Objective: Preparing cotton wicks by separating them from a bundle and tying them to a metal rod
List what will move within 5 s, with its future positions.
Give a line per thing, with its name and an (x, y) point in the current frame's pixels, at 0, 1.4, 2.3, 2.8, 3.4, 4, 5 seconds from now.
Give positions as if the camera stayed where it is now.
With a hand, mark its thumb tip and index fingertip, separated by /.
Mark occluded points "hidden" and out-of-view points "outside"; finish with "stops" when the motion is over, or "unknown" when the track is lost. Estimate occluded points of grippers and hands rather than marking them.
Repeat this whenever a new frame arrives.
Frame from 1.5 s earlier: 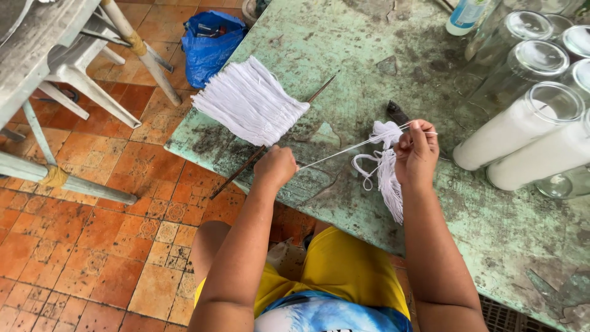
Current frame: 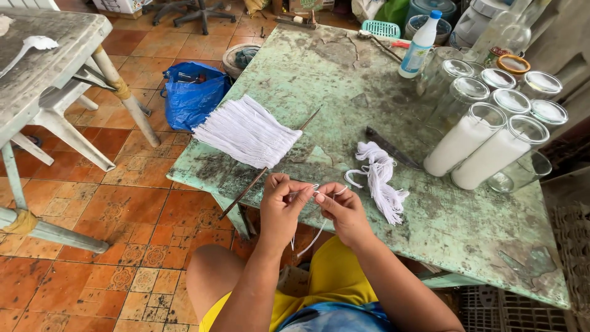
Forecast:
metal rod with white wicks tied on: (267, 146) (267, 146) (267, 146) (247, 125) (292, 203) (302, 207) (259, 101)
single white cotton wick: (318, 194) (323, 219) (349, 189) (392, 160) (414, 168) (393, 186) hidden
left hand: (311, 189)/(308, 187) (320, 205)/(320, 203) (322, 199)/(328, 196) (241, 164)/(239, 164) (234, 226)/(224, 224) (248, 231)/(242, 229) (238, 100)/(234, 98)
right hand: (317, 197)/(319, 196) (305, 238)/(309, 234) (371, 183)/(365, 188) (394, 167)/(389, 160) (394, 177)/(412, 162) (379, 198)/(386, 189) (359, 193)/(366, 178)

